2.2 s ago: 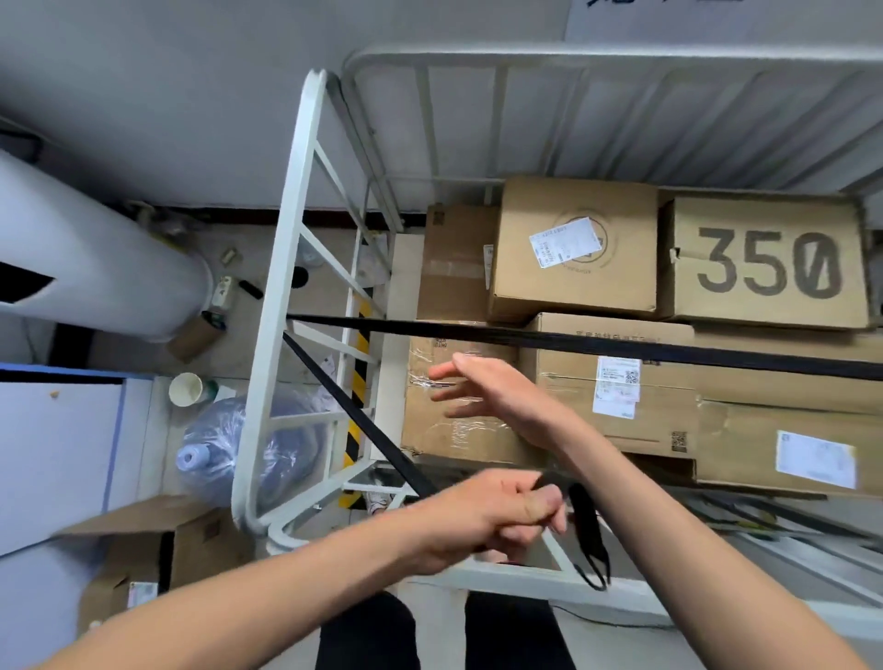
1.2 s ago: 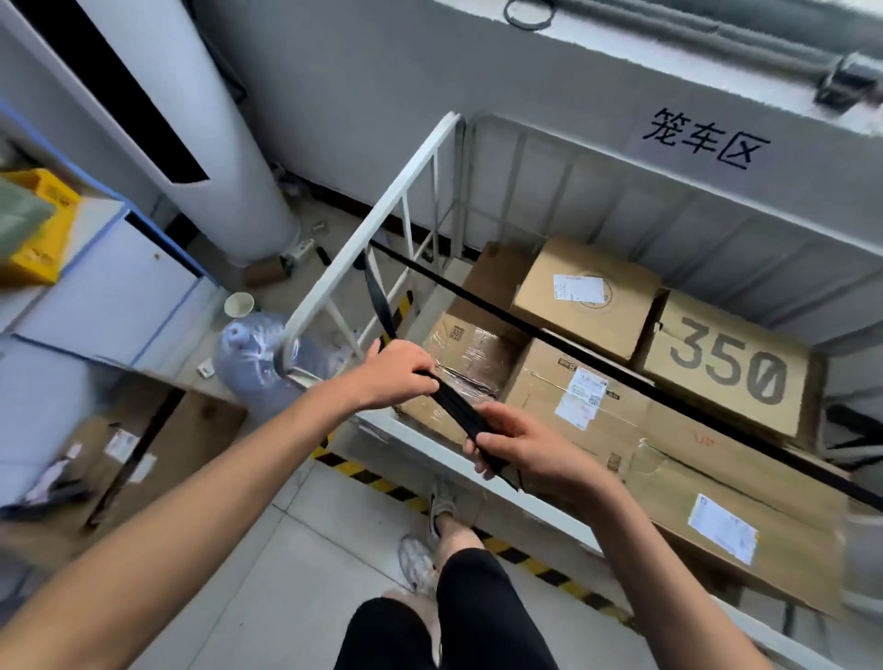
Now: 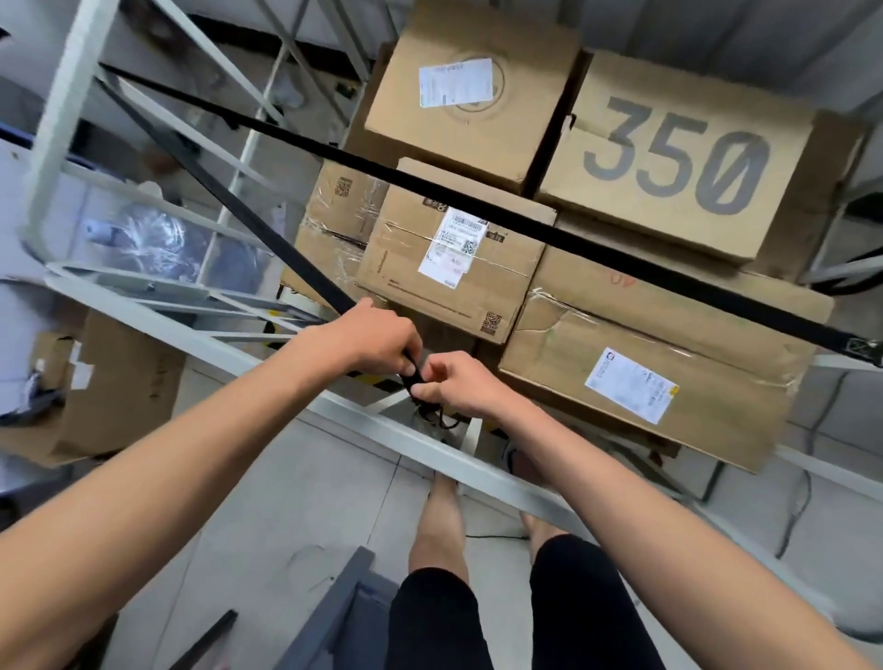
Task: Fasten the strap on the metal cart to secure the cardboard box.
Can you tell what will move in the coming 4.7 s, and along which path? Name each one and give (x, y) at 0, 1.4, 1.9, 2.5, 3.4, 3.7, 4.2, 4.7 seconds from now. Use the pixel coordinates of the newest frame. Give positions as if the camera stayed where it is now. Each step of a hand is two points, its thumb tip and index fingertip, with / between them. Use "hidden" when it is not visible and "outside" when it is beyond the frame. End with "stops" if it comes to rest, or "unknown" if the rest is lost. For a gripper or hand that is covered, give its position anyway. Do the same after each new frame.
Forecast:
black elastic strap with hooks (first): (345, 159) (337, 165) (501, 208) stops
black elastic strap with hooks (second): (853, 279) (853, 279) (853, 279) (853, 279) outside outside outside outside
left hand: (417, 365)/(418, 364) (495, 384)/(484, 383) (677, 469)/(674, 418) outside outside outside outside unknown
right hand: (415, 391)/(433, 389) (494, 393)/(483, 386) (730, 523)/(784, 421) outside outside outside outside unknown

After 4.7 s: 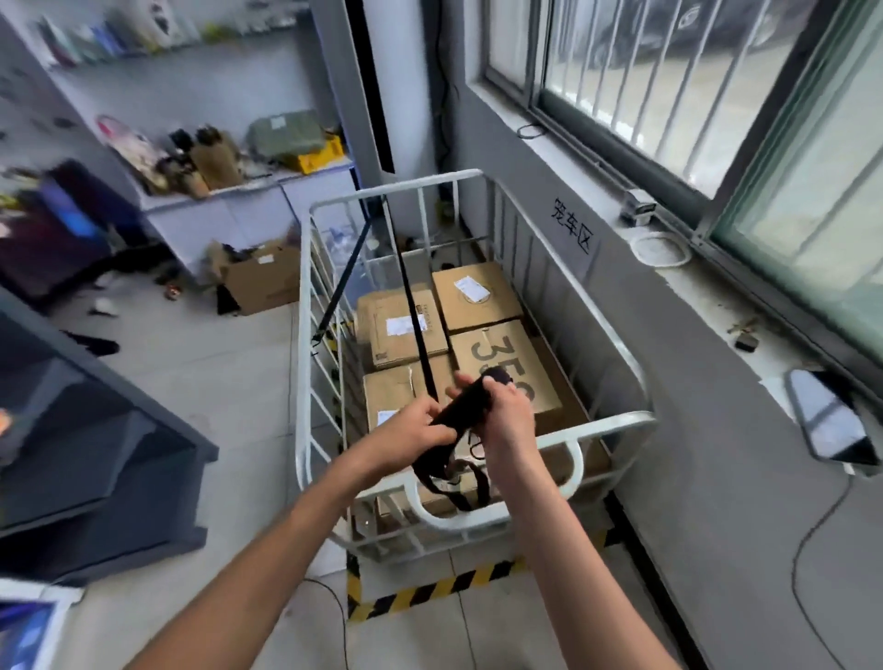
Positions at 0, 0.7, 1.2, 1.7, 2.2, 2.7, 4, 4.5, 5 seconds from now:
black elastic strap with hooks (second): (448, 435) (276, 526) (324, 494) (307, 485) (280, 420) (294, 347) (335, 427) (308, 433) (321, 343)
left hand: (454, 435)/(448, 423) (215, 478)/(244, 442) (257, 336)/(279, 347) (280, 244)/(295, 256) (266, 256)/(290, 260) (321, 258)/(319, 263) (402, 271)/(404, 280) (378, 260)/(381, 270) (339, 175)/(345, 180)
right hand: (485, 384)/(471, 380) (237, 381)/(226, 393) (247, 349)/(251, 341) (282, 253)/(280, 249) (280, 236)/(282, 228) (344, 295)/(347, 283) (506, 428)/(508, 428) (474, 422)/(473, 409) (372, 291)/(381, 297)

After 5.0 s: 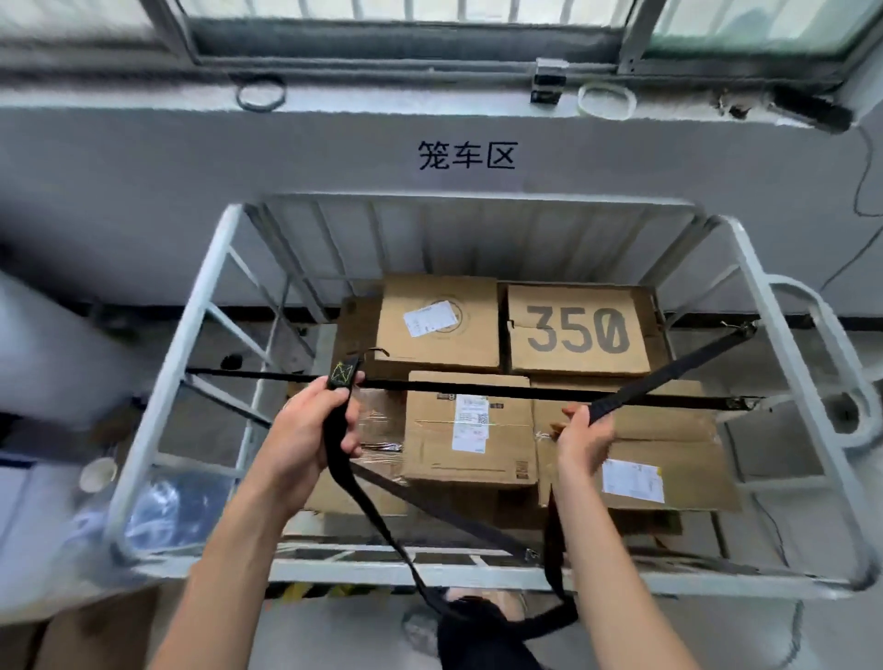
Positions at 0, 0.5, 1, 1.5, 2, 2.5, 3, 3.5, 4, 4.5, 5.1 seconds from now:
black elastic strap with hooks (second): (555, 553) (343, 361) (257, 296) (231, 276) (257, 311) (245, 322) (234, 315) (243, 303) (239, 291) (250, 289) (256, 283)
left hand: (346, 390)/(367, 380) (169, 346)/(180, 334) (196, 300)/(200, 287) (142, 296)/(163, 288) (84, 319)/(100, 319) (156, 325)/(165, 328) (168, 311)/(169, 317) (156, 291)/(159, 292) (124, 292)/(164, 276) (151, 290)/(151, 287) (179, 283)/(170, 280)
right hand: (586, 416)/(587, 407) (295, 357)/(278, 348) (175, 285)/(182, 298) (191, 284)/(184, 289) (223, 322)/(217, 322) (207, 334)/(203, 335) (201, 325)/(200, 328) (209, 311)/(210, 316) (216, 298)/(217, 302) (221, 294)/(222, 296) (221, 288)/(224, 289)

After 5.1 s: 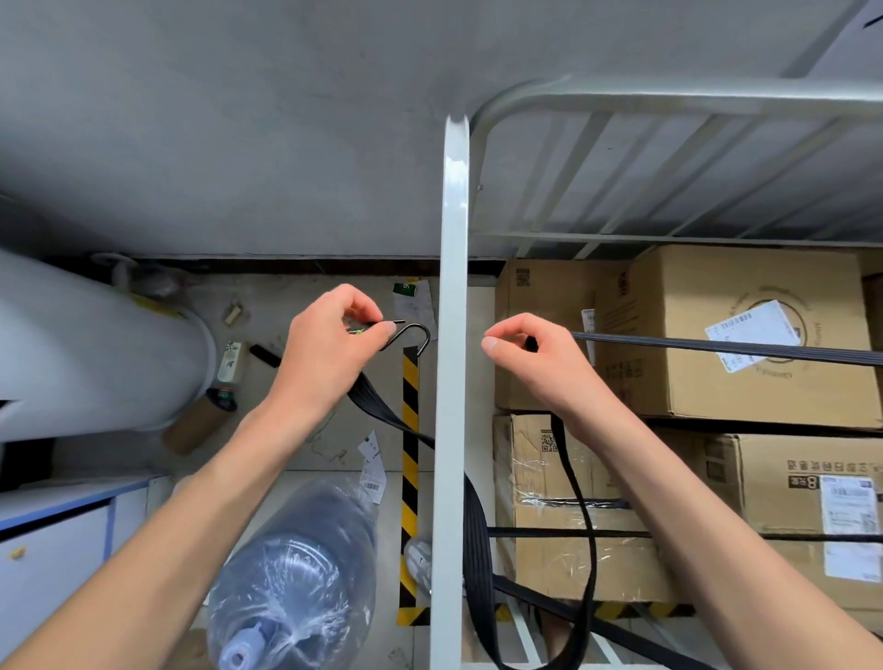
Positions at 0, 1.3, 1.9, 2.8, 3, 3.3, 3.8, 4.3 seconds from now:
black elastic strap with hooks (second): (579, 336) (672, 339) (752, 444) (783, 372) (843, 357) outside outside outside
left hand: (390, 324)/(379, 323) (507, 346)/(496, 336) (707, 328)/(684, 301) outside outside outside outside outside
right hand: (485, 335)/(485, 333) (573, 332)/(563, 342) (696, 319)/(725, 364) outside outside outside outside outside

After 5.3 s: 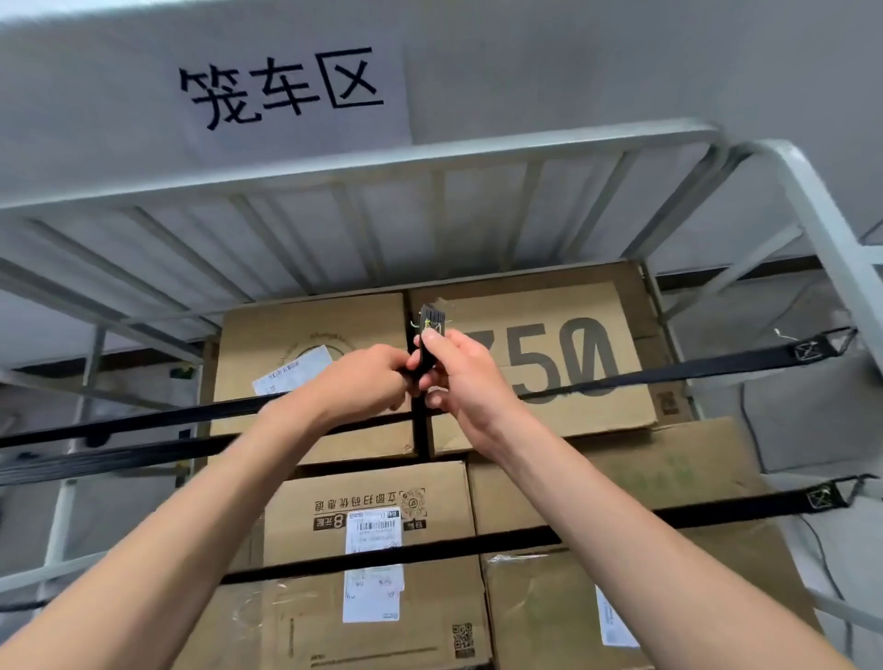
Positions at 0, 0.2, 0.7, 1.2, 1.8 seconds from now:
black elastic strap with hooks (second): (193, 446) (159, 447) (269, 432) (269, 445) (230, 440)
left hand: (408, 382)/(407, 396) (395, 340)/(417, 341) (391, 257)/(391, 257) (402, 238)/(398, 252) (341, 239)/(337, 254)
right hand: (425, 334)/(418, 347) (425, 298)/(417, 297) (398, 239)/(387, 233) (427, 229)/(416, 219) (390, 253)/(385, 244)

